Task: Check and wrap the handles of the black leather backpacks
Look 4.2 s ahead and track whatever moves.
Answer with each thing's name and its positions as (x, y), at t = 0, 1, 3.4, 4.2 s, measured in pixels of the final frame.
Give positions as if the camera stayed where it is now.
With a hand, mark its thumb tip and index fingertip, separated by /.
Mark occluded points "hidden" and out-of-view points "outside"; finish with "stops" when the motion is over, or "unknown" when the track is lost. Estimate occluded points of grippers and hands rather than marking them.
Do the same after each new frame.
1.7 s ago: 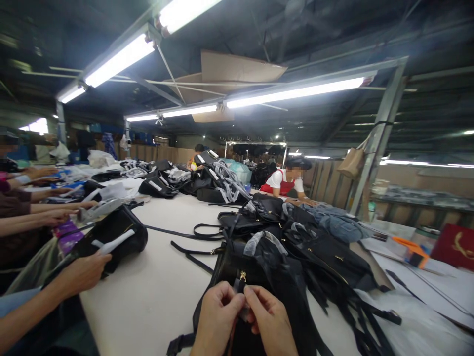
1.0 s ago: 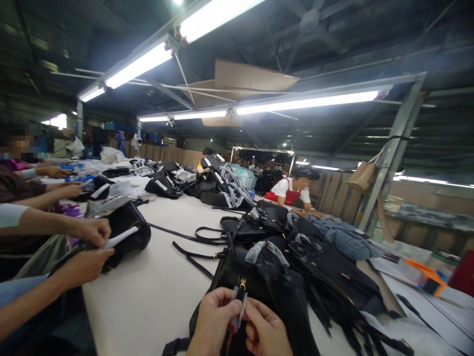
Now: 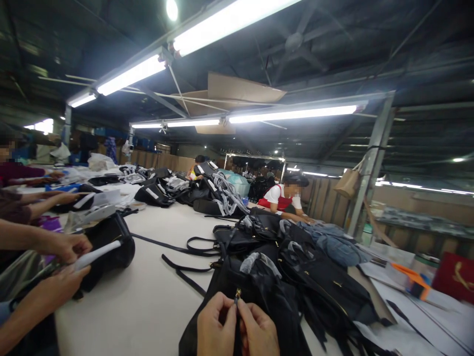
left hand: (234, 303)/(237, 319) (228, 294)/(235, 320) (242, 305)/(239, 318) (237, 311)/(240, 295)
right hand: (236, 297)/(241, 323) (236, 293)/(236, 319) (253, 333)/outside (245, 304)/(244, 317)

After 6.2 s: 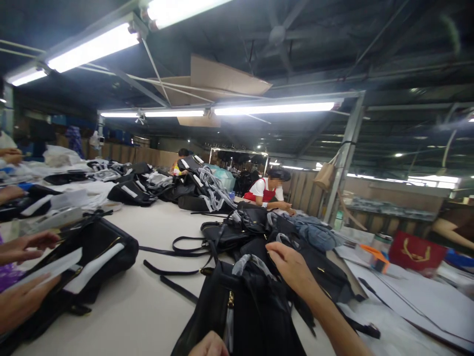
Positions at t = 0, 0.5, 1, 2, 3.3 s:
black leather backpack with gold zipper: (238, 311) (240, 319) (251, 333) (243, 347) (240, 346)
small translucent wrapping strip: (230, 326) (230, 326) (231, 313) (217, 342) outside
right hand: (269, 256)/(262, 249) (261, 261)/(251, 250) (268, 281)/(252, 253) (271, 285)/(258, 266) outside

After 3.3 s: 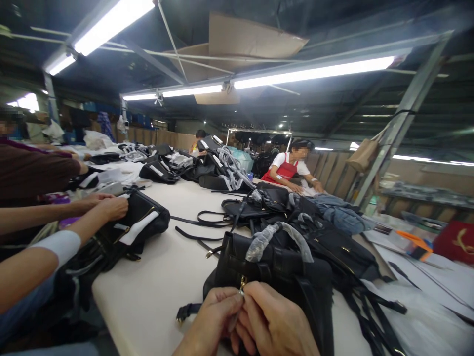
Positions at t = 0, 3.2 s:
black leather backpack with gold zipper: (268, 292) (264, 283)
left hand: (249, 297)/(249, 325) (243, 292)/(239, 282)
right hand: (246, 297)/(249, 320) (250, 287)/(251, 306)

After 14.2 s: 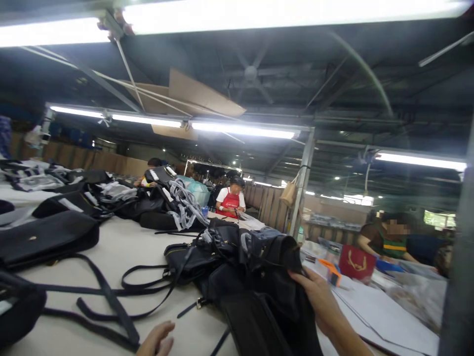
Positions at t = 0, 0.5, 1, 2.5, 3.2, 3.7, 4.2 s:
black leather backpack with flap: (267, 302) outside outside outside outside outside outside

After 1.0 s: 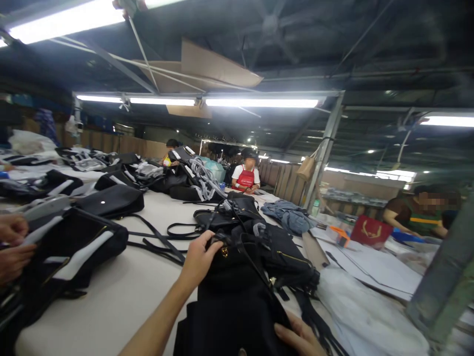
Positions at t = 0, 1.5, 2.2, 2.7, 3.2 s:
black leather backpack with flap: (233, 307) (236, 351) (233, 354) (233, 330) (237, 315)
left hand: (220, 243)/(221, 247) (226, 306)/(227, 320) outside (176, 273)/(191, 268) (264, 303)/(264, 320)
right hand: (280, 327)/(263, 312) outside outside outside (270, 307)/(271, 310)

